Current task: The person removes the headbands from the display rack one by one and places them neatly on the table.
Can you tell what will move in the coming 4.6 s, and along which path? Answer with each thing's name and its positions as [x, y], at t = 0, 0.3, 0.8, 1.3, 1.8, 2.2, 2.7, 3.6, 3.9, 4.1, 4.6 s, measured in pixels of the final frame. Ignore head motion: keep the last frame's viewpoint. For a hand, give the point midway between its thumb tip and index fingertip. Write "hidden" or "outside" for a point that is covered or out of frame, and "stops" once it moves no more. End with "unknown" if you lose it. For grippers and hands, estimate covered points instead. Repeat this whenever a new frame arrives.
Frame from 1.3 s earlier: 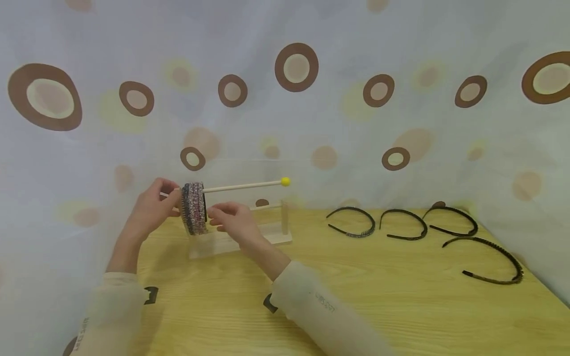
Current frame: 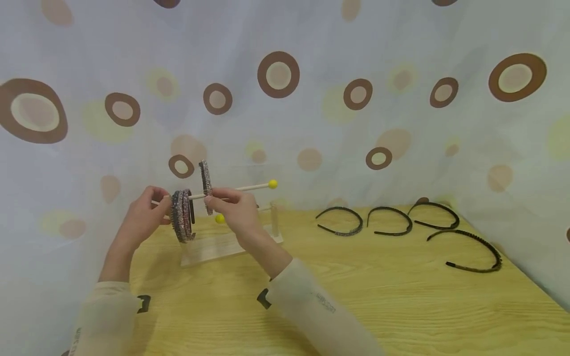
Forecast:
black headband with silver rhinestones: [206, 186] [217, 177] [262, 174] [360, 194] [404, 243] [405, 251] stops
right hand: [216, 194] [234, 185] [292, 184] [387, 203] [428, 253] [430, 260] [433, 260] [376, 220] [332, 217] [305, 213] [234, 207]

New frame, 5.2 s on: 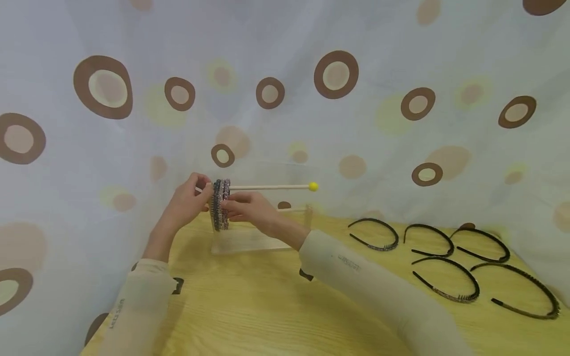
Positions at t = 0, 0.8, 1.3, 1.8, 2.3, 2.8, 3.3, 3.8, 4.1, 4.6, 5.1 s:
black headband with pink rhinestones: [225, 204] [236, 195] [257, 180] [336, 186] [379, 247] [386, 268] [389, 271] stops
right hand: [232, 202] [241, 200] [265, 187] [354, 190] [406, 244] [412, 276] [420, 279] [425, 242] [413, 221] [340, 213] [265, 198]

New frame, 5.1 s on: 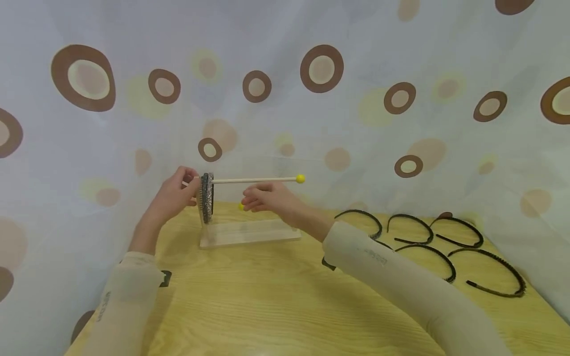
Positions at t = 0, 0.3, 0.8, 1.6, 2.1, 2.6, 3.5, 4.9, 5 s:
black headband with pale rhinestones: [209, 197] [209, 197] [210, 196] [249, 180] [314, 157] [358, 192] [314, 220] stops
left hand: [210, 178] [211, 178] [211, 178] [211, 179] [210, 180] [196, 181] [183, 179] stops
right hand: [253, 192] [223, 194] [218, 193] [263, 177] [335, 159] [378, 195] [339, 222] [296, 196] [276, 205]

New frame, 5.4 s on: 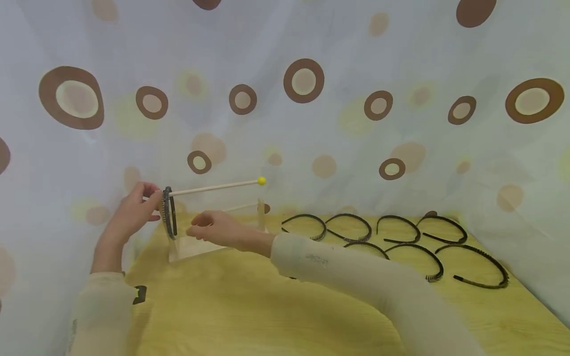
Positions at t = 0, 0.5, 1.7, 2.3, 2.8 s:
dark toothed headband: [168, 213] [169, 213] [244, 164] [300, 232] [310, 253]
right hand: [201, 226] [174, 222] [254, 182] [316, 233] [319, 258]

